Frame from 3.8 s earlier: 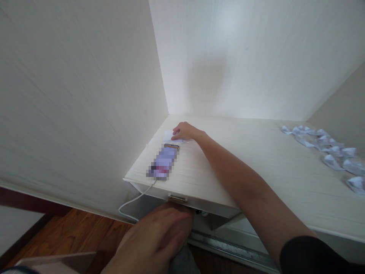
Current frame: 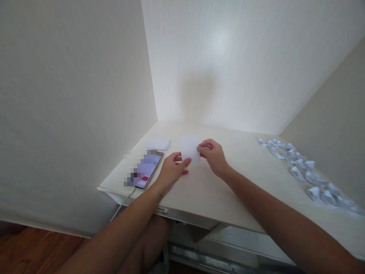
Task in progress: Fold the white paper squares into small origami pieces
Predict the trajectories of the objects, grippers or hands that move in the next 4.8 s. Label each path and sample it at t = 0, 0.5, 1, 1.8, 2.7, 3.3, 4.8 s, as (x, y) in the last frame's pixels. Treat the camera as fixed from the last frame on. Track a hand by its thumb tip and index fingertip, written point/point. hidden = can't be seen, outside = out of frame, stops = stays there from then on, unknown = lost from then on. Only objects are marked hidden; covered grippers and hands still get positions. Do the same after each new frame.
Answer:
white paper square: (190, 148) (190, 152) (189, 154) (181, 160) (179, 164) (181, 166) (181, 166)
left hand: (191, 158)/(186, 154) (186, 160)/(183, 157) (186, 171)/(192, 155) (188, 166)/(186, 168) (183, 162)/(178, 154) (182, 161)/(180, 157) (180, 161)/(178, 158)
right hand: (197, 148)/(201, 146) (195, 146)/(197, 145) (194, 147)/(197, 148) (186, 159)/(189, 162) (185, 163)/(185, 153) stops

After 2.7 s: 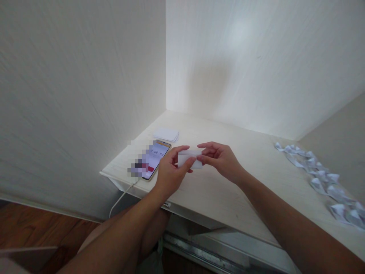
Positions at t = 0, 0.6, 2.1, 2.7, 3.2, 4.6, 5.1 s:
white paper square: (190, 159) (192, 162) (193, 162) (193, 162) (193, 163) (196, 173) (197, 173)
left hand: (195, 157)/(189, 148) (195, 156)/(191, 151) (192, 156)/(189, 153) (192, 156)/(190, 153) (192, 156)/(189, 153) (194, 163)/(194, 159) (195, 164)/(193, 159)

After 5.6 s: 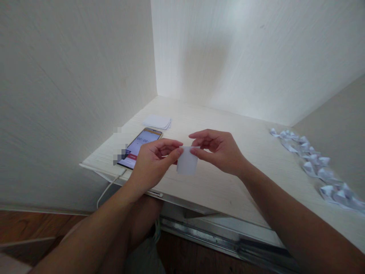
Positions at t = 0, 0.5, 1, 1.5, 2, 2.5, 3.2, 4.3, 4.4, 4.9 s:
white paper square: (188, 160) (188, 160) (188, 160) (188, 162) (188, 162) (188, 163) (188, 169) stops
left hand: (188, 151)/(183, 145) (186, 150)/(182, 146) (186, 152)/(183, 145) (187, 152)/(183, 146) (187, 152)/(183, 147) (187, 152)/(184, 149) (185, 157)/(186, 154) stops
right hand: (190, 152)/(188, 139) (190, 152)/(188, 139) (190, 151)/(189, 139) (188, 152)/(186, 142) (187, 152)/(185, 140) (186, 149)/(184, 139) (190, 146)/(190, 140) (193, 156)/(189, 151) (192, 156)/(189, 151) (193, 154)/(191, 149)

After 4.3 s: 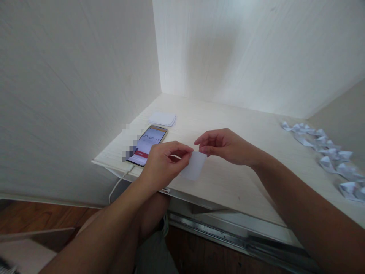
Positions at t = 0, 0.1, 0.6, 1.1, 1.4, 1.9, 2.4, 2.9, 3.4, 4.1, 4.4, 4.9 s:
white paper square: (194, 165) (195, 165) (194, 165) (194, 165) (195, 167) (195, 168) (195, 171) (196, 170) (197, 170) (193, 158) stops
left hand: (190, 154)/(194, 153) (190, 154)/(194, 153) (190, 154)/(193, 152) (190, 155)/(193, 152) (192, 155)/(194, 153) (193, 155)/(193, 153) (193, 157)/(195, 155) (194, 157)/(195, 154) (195, 156)/(195, 153) (193, 147)/(186, 143) stops
right hand: (199, 151)/(195, 147) (199, 151)/(196, 147) (200, 150)/(197, 144) (199, 151)/(195, 146) (199, 152)/(196, 148) (198, 148)/(194, 143) (197, 154)/(192, 149) (199, 146)/(196, 142) (194, 153)/(191, 144) (197, 146)/(194, 137) (196, 145)/(196, 136) (197, 145)/(197, 138)

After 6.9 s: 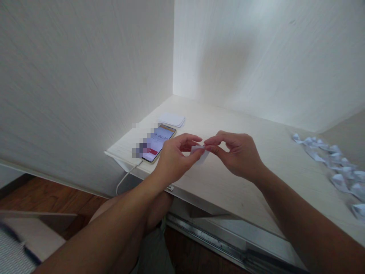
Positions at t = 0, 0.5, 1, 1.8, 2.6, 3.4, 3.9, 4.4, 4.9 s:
white paper square: (200, 152) (196, 153) (195, 154) (196, 149) (227, 126) (202, 139) (198, 135) (202, 135) (204, 133)
left hand: (207, 150)/(203, 141) (209, 153)/(206, 144) (207, 154)/(206, 141) (213, 151)/(202, 128) (210, 159)/(207, 138) (206, 150)/(200, 137) (204, 145)/(199, 137) (205, 147)/(200, 139) (205, 148)/(198, 137)
right hand: (206, 145)/(204, 147) (204, 148)/(201, 149) (203, 149)/(200, 149) (205, 145)/(203, 145) (230, 120)/(237, 115) (216, 126)/(218, 124) (215, 129)/(205, 143) (205, 137)/(210, 148) (200, 141)/(208, 149)

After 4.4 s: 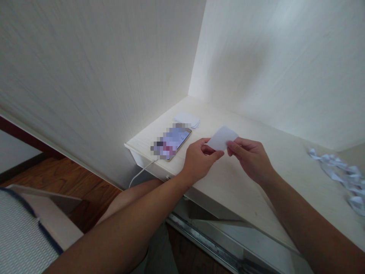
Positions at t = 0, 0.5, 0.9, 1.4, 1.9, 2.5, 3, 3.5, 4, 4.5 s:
white paper square: (222, 139) (225, 138) (225, 140) (225, 140) (220, 140) (222, 140) (225, 139) (226, 139) (229, 147) (231, 149)
left hand: (225, 152)/(219, 143) (223, 152)/(216, 140) (221, 152)/(214, 137) (221, 154)/(217, 140) (219, 153)/(214, 144) (222, 154)/(216, 143) (220, 143)/(216, 143) (222, 142)/(215, 145) (223, 145)/(217, 148) (226, 147)/(219, 150)
right hand: (227, 142)/(230, 153) (222, 146)/(227, 154) (219, 151)/(221, 153) (232, 142)/(235, 149) (251, 128)/(247, 134) (233, 141)/(234, 136) (236, 139)/(238, 133) stops

